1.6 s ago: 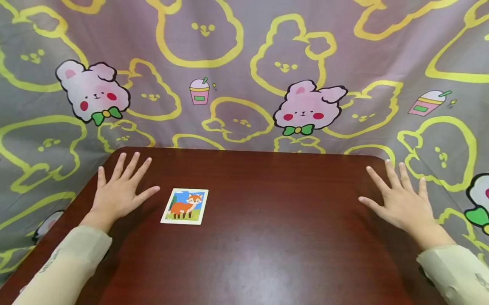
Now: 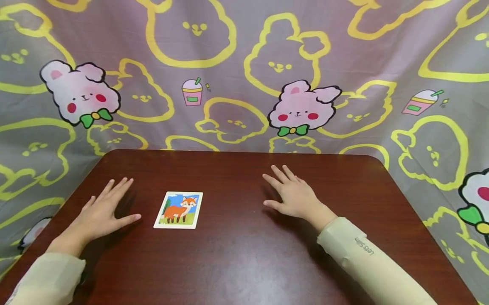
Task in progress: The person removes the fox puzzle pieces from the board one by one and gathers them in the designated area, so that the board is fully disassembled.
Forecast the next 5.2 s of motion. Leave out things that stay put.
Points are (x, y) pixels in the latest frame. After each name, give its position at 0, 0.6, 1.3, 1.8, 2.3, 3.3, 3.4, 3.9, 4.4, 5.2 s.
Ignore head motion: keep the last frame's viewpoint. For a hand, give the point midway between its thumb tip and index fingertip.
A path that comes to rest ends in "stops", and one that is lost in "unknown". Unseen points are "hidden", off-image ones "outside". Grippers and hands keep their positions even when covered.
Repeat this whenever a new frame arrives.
fox puzzle board: (179, 210) (179, 210) (179, 210) (181, 209) (183, 209) (203, 206) (206, 205) (217, 204) (230, 205) (248, 213)
puzzle piece with sky and treetop: (171, 200) (171, 200) (171, 200) (173, 200) (175, 200) (194, 198) (196, 197) (206, 196) (218, 196) (237, 202)
puzzle piece with sky and fox ear: (181, 201) (181, 201) (181, 201) (183, 200) (184, 200) (203, 197) (206, 196) (216, 195) (229, 196) (248, 203)
puzzle piece with fox head: (192, 201) (192, 201) (192, 201) (193, 200) (195, 200) (214, 196) (217, 195) (227, 194) (240, 195) (258, 203)
left hand: (137, 196) (150, 206) (158, 209) (163, 211) (165, 211) (187, 209) (189, 208) (200, 207) (213, 208) (231, 215)
right hand: (264, 188) (230, 197) (201, 207) unknown

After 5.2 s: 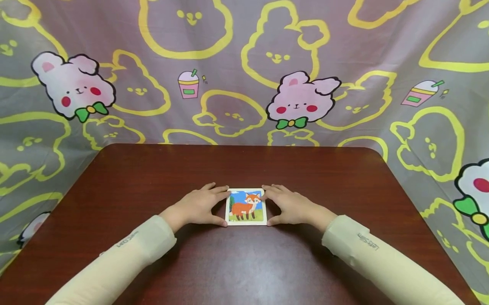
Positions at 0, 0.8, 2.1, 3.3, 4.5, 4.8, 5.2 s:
fox puzzle board: (246, 207) (257, 217) (260, 220) stops
puzzle piece with sky and treetop: (235, 197) (246, 207) stops
puzzle piece with sky and fox ear: (246, 197) (257, 207) stops
puzzle piece with fox head: (257, 197) (267, 207) stops
left hand: (229, 209) (240, 219) stops
right hand: (263, 213) (275, 225) (258, 210) (248, 211) stops

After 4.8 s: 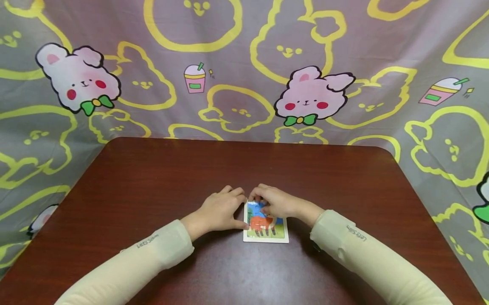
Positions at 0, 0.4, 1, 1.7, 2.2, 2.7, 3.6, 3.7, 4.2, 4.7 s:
puzzle piece with sky and treetop: (254, 208) (254, 207) (254, 207) (263, 204) (275, 198) (288, 192) (293, 189) stops
right hand: (254, 207) (253, 207) (252, 204) (262, 198) (275, 193) (289, 187) (294, 184) (295, 183) (289, 186) (267, 204)

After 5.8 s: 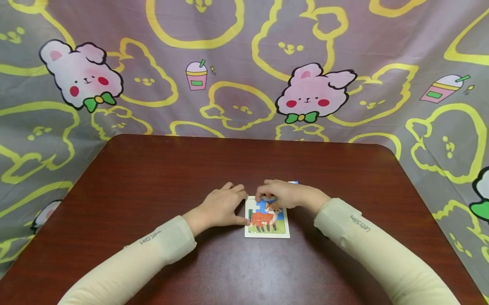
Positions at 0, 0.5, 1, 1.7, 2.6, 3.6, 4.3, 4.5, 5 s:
puzzle piece with sky and fox ear: (264, 205) (264, 204) (265, 203) (268, 201) (283, 194) (307, 183) stops
right hand: (263, 208) (263, 208) (263, 203) (266, 201) (282, 193) (307, 181) stops

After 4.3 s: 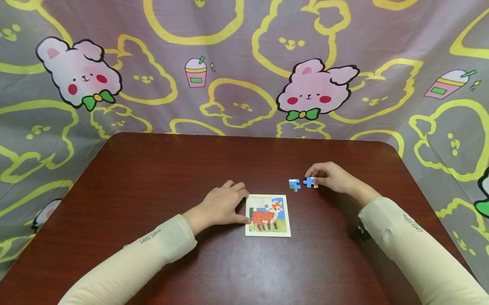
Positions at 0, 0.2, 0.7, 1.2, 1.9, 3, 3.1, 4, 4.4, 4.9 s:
right hand: (310, 180) (310, 179) (310, 179) (302, 182) (277, 203) (275, 208) stops

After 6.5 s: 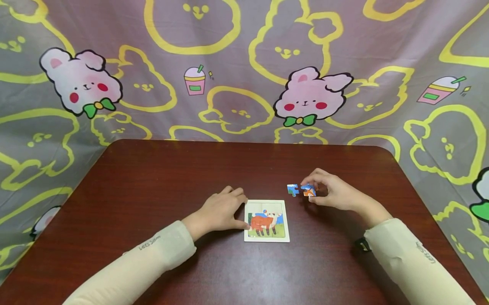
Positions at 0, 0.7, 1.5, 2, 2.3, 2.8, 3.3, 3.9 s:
puzzle piece with fox head: (309, 191) (325, 187) stops
right hand: (305, 194) (321, 190) (323, 190) (323, 190) (322, 189) (304, 194) (276, 205) (260, 216)

